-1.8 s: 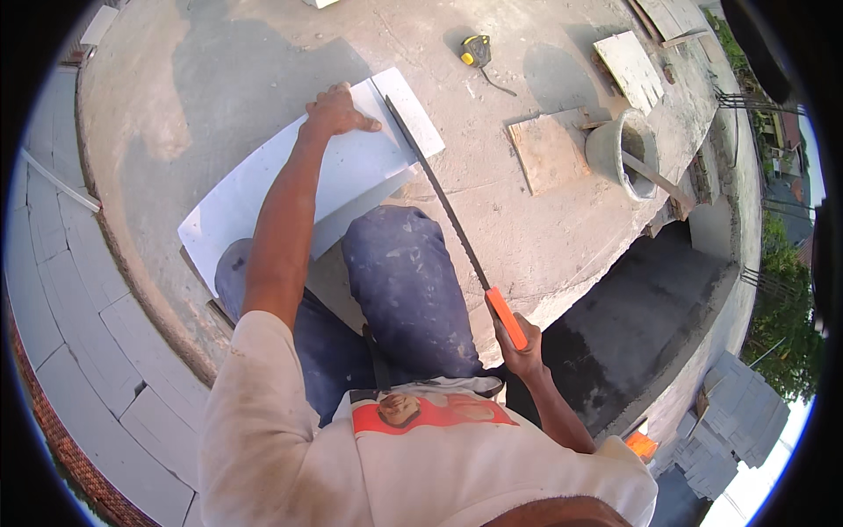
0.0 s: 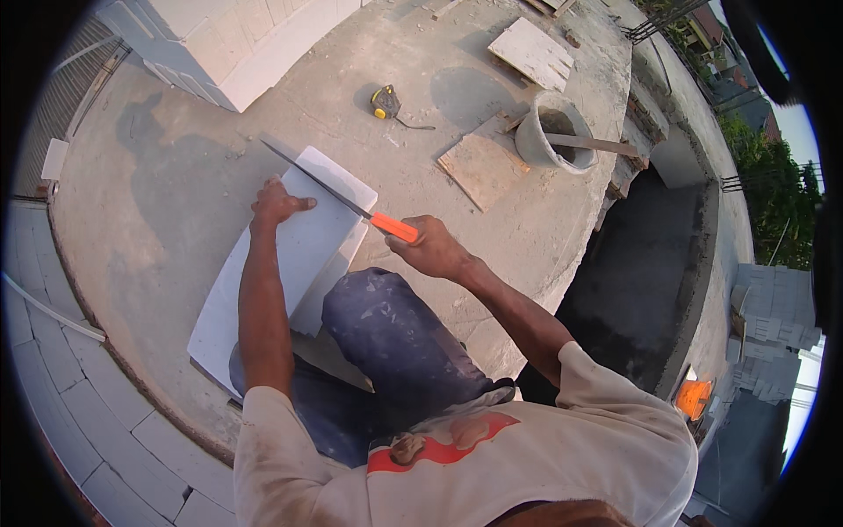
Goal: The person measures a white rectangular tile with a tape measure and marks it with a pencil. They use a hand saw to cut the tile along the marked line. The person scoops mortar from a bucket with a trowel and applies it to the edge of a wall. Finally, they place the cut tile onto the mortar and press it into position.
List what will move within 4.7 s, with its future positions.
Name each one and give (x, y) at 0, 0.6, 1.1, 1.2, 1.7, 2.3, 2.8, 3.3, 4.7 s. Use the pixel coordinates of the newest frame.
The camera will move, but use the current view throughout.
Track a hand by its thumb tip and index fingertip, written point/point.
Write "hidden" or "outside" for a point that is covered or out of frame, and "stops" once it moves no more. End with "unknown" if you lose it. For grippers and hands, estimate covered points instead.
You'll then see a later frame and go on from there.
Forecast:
hand saw with orange handle: (353, 208) (367, 218) (370, 222) (375, 230) (383, 232) (422, 258) (420, 256) (403, 244) (352, 207)
right hand: (397, 246)/(413, 251) (421, 259)/(434, 268) (406, 245)/(421, 256) (432, 273)/(443, 279) (440, 277)/(451, 284) (476, 305)/(471, 298) (471, 302)/(472, 300) (459, 293)/(467, 297) (403, 250)/(419, 258)

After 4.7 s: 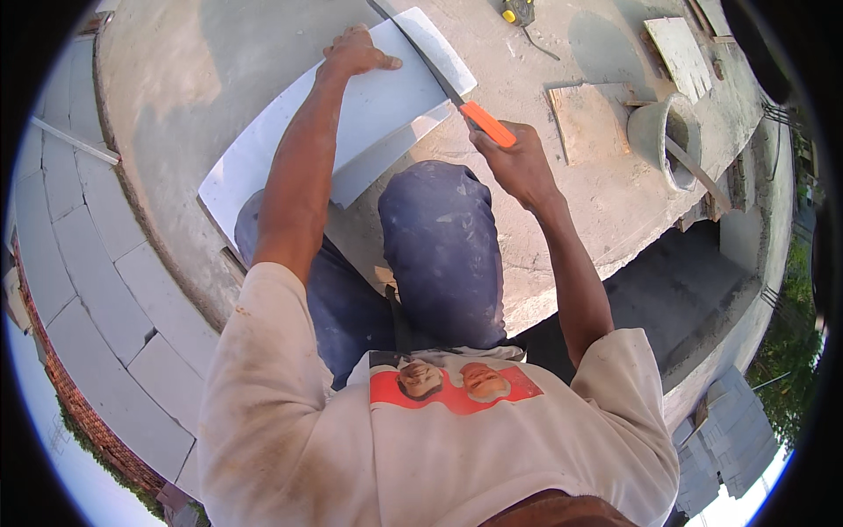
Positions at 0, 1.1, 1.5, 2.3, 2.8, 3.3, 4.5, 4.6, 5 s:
hand saw with orange handle: (448, 90) (457, 98) (484, 144) (476, 138) (461, 106) (455, 98) (495, 178) (494, 175) (462, 111)
left hand: (400, 73)/(367, 41) (397, 66)/(366, 38) (399, 64)/(362, 29) (388, 61)/(357, 36) (389, 57)/(359, 34) (395, 62)/(356, 31) stops
right hand: (483, 160)/(496, 176) (492, 171)/(503, 185) (517, 216)/(521, 223) (512, 213)/(519, 222) (496, 175)/(504, 186) (490, 157)/(501, 168) (519, 251)/(527, 261) (526, 255)/(533, 266) (503, 185)/(509, 192)

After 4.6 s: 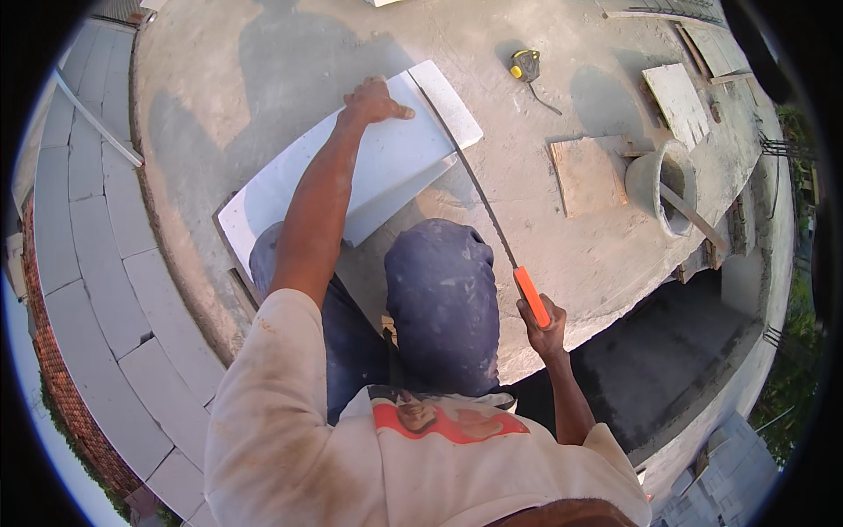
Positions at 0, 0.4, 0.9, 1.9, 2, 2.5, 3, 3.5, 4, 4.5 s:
hand saw with orange handle: (495, 224) (468, 160) (464, 149) (460, 143) (487, 187) (478, 165) (475, 163) (468, 153) (454, 141) (494, 185)
left hand: (412, 117)/(382, 84) (408, 112)/(377, 81) (405, 106)/(374, 77) (400, 98)/(369, 71) (401, 105)/(370, 78) (402, 106)/(374, 82) (399, 104)/(369, 80) (397, 102)/(367, 76) (397, 93)/(367, 68) (394, 103)/(364, 81)
right hand: (522, 302)/(528, 313) (501, 232)/(507, 240) (503, 216)/(514, 231) (496, 199)/(509, 212) (523, 260)/(532, 271) (509, 230)/(519, 242) (513, 232)/(522, 243) (506, 211)/(518, 224) (492, 195)/(504, 207) (531, 264)/(541, 274)

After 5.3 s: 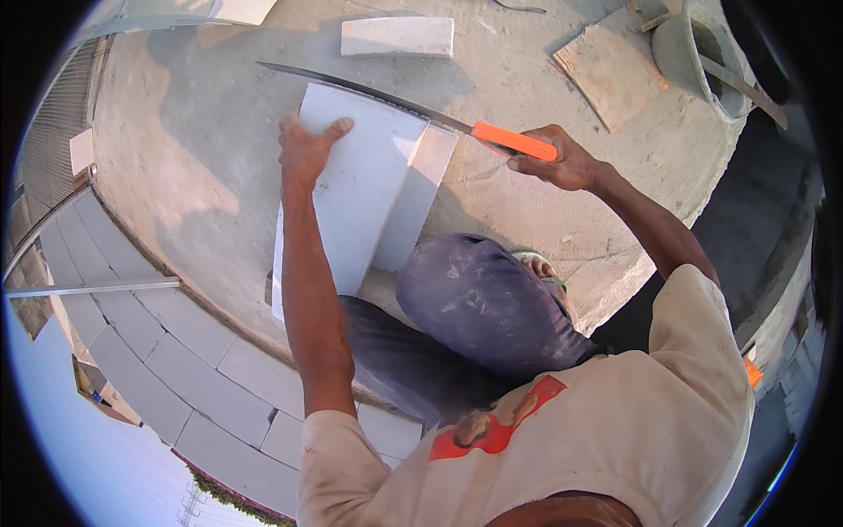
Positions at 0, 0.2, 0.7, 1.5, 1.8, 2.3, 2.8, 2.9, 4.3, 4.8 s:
hand saw with orange handle: (435, 116) (446, 126) (404, 107) (466, 84) stops
yellow and black tape measure: outside outside outside outside outside (506, 28) stops
left hand: (350, 122)/(311, 114) (348, 122)/(308, 114) (350, 122)/(309, 113) (361, 123)/(309, 110) (372, 108)/(318, 99) (372, 96)/(312, 87) (422, 283)/(394, 258) (423, 320)/(394, 298) (626, 428)/(628, 411) (568, 497)/(571, 475)
right hand: (514, 172)/(530, 173) (516, 178)/(530, 179) (477, 155)/(492, 158) (500, 75)/(495, 49) outside (514, 136)/(495, 95) (450, 383)/(449, 292) (449, 392)/(452, 303) (319, 482)/(336, 468) (353, 515)/(358, 502)

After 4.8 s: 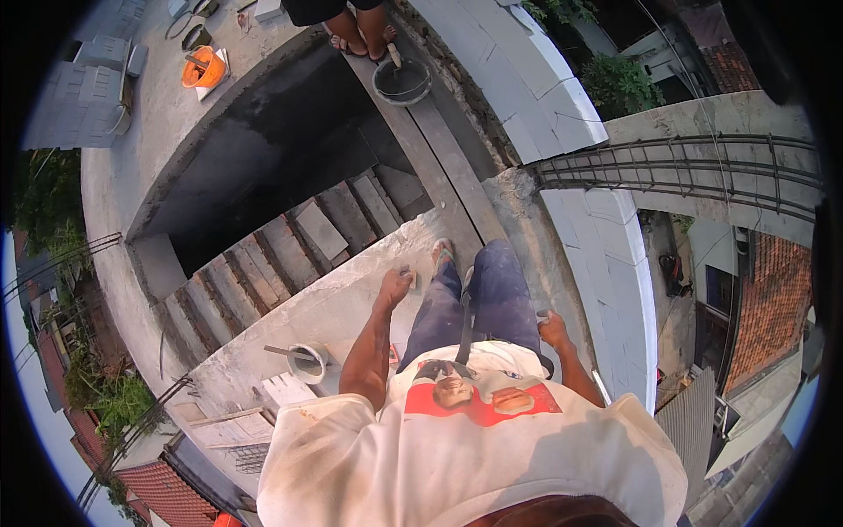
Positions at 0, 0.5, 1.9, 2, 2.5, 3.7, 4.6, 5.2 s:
dark mortar bucket: (402, 80) (402, 80) (424, 132) (424, 131) (422, 122) (458, 111) (440, 149) (468, 118)
trowel with wooden handle: (396, 63) (396, 63) (431, 126) (431, 126) (439, 120) (501, 93) (547, 49) (519, 109)
left hand: (410, 276)/(408, 267) (440, 299)/(432, 305) (430, 166)/(421, 168) (429, 165)/(421, 167) (415, 145)/(409, 143) (430, 139)/(425, 134) (408, 187)/(406, 181) (438, 131)/(435, 127)
right hand: (539, 325)/(539, 315) (476, 152)/(472, 141) (453, 137)/(449, 134) (453, 137)/(450, 134) (464, 141)/(466, 136) (503, 133)/(507, 138) (552, 88)/(561, 78) (527, 159)/(534, 150)

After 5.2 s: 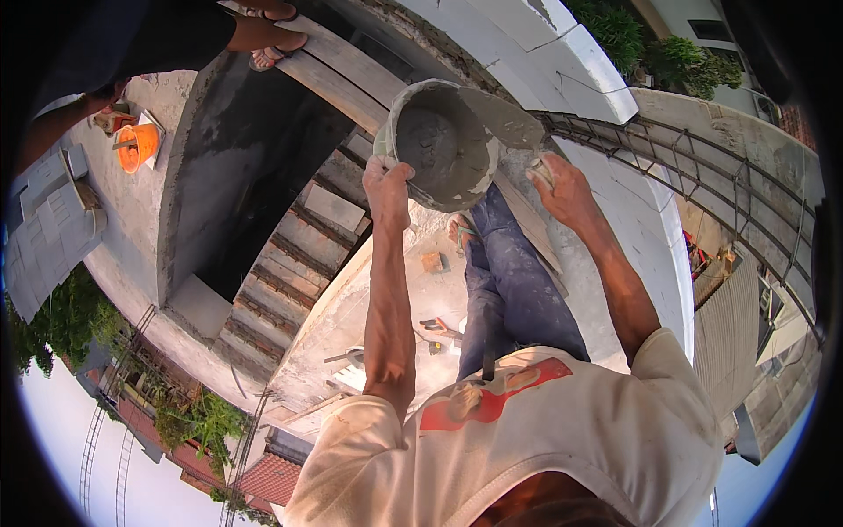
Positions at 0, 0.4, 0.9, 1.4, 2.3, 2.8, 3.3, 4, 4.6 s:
dark mortar bucket: (439, 144) (467, 128) (464, 126) (439, 158) (470, 128) (462, 133) (438, 166) (457, 152) (463, 135)
trowel with wooden handle: (510, 125) (475, 149) (486, 155) (581, 46) (481, 167) (484, 175) (614, 89) (555, 115) (466, 176)
left hand: (405, 171)/(398, 167) (430, 136)/(424, 132) (422, 141)/(416, 141) (404, 180)/(397, 180) (435, 137)/(428, 137) (421, 153)/(413, 153) (401, 189)/(393, 189) (420, 172)/(413, 169) (429, 148)/(419, 147)
right hand: (533, 172)/(541, 153) (524, 180)/(517, 169) (532, 185)/(534, 181) (584, 80)/(590, 63) (533, 193)/(532, 184) (536, 201)/(536, 190) (610, 118)/(615, 101) (567, 165)/(574, 156) (508, 204)/(511, 189)

